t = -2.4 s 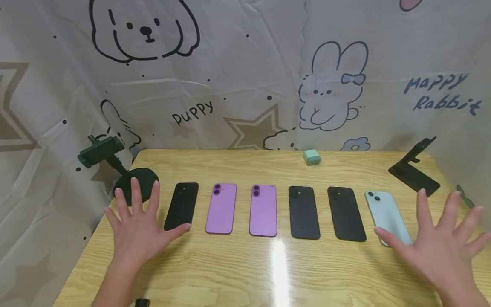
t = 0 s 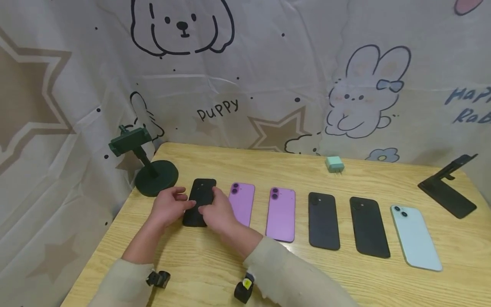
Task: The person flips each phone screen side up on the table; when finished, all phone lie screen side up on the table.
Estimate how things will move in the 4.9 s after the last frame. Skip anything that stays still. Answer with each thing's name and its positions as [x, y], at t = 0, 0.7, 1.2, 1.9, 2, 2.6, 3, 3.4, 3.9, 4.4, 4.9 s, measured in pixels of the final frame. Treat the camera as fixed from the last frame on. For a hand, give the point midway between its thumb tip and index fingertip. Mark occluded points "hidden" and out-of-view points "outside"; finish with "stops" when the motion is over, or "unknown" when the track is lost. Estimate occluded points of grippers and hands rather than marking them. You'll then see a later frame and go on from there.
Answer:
black phone: [199, 202] [191, 202] [192, 199] [196, 190] [198, 189] [193, 194] [196, 197] [197, 200] stops
left hand: [191, 194] [188, 193] [190, 189] [195, 184] [196, 185] [189, 187] [190, 191] [191, 195] [191, 196] [191, 196] [195, 193]
right hand: [209, 195] [203, 199] [197, 190] [196, 182] [197, 183] [206, 189] [208, 193] [208, 197] [209, 198] [208, 199] [220, 201]

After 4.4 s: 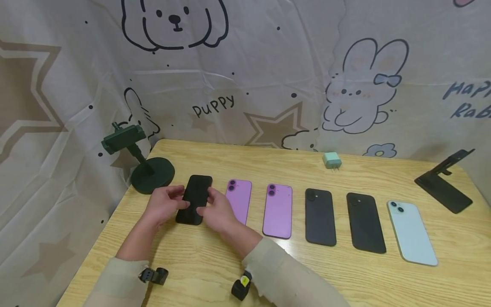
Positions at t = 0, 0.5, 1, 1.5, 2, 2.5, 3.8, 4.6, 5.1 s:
left hand: [188, 193] [192, 190] [218, 193] [225, 194] [226, 194] [227, 195] [234, 187] [231, 188] [229, 193]
right hand: [205, 196] [216, 198] [246, 194] [250, 193] [249, 196] [248, 197] [236, 192] [246, 194] [250, 199]

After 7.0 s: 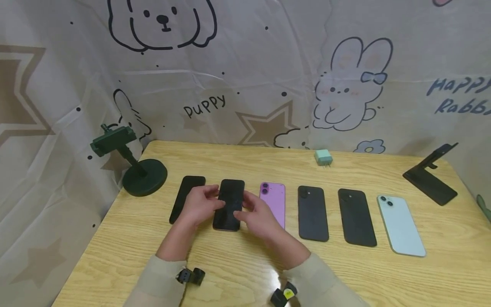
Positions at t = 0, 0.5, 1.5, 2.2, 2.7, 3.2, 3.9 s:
purple phone: [273, 206] [273, 206] [272, 207] [274, 200] [275, 197] stops
left hand: [222, 192] [247, 188] [259, 200] [264, 192] [267, 190] [272, 191] [267, 190]
right hand: [238, 199] [269, 199] [285, 202] [281, 200] [274, 200] [275, 193] [283, 190]

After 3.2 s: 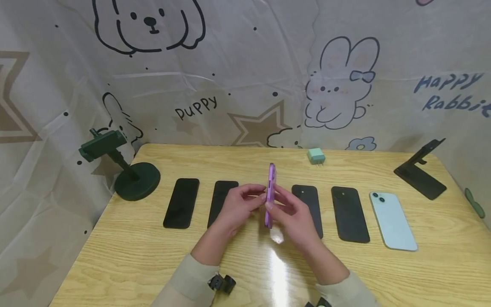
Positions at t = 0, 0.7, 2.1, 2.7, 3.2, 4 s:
purple phone: [270, 195] [267, 196] [269, 206] stops
left hand: [266, 191] [261, 190] [255, 200] [254, 200] [257, 196] [298, 201]
right hand: [269, 193] [276, 190] [279, 199] [277, 201] [283, 201] [320, 201]

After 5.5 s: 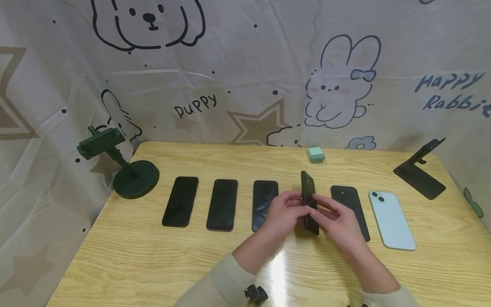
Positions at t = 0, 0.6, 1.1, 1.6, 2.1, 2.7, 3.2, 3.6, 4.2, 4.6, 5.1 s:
left hand: [306, 200] [302, 195] [298, 198] [298, 203] [296, 204] [298, 203] [321, 202] [342, 205] [341, 205] [339, 207] [343, 196]
right hand: [309, 201] [313, 196] [322, 199] [323, 199] [321, 202] [318, 204] [350, 203] [356, 204] [357, 207] [360, 206] [353, 205]

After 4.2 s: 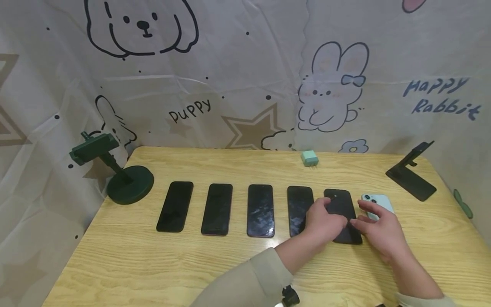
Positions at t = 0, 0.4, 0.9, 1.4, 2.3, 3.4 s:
black phone: [342, 217] [346, 214] [345, 209] [352, 206] [347, 212] [345, 215]
left hand: [335, 208] [332, 210] [336, 199] [346, 202] [331, 205] [333, 209]

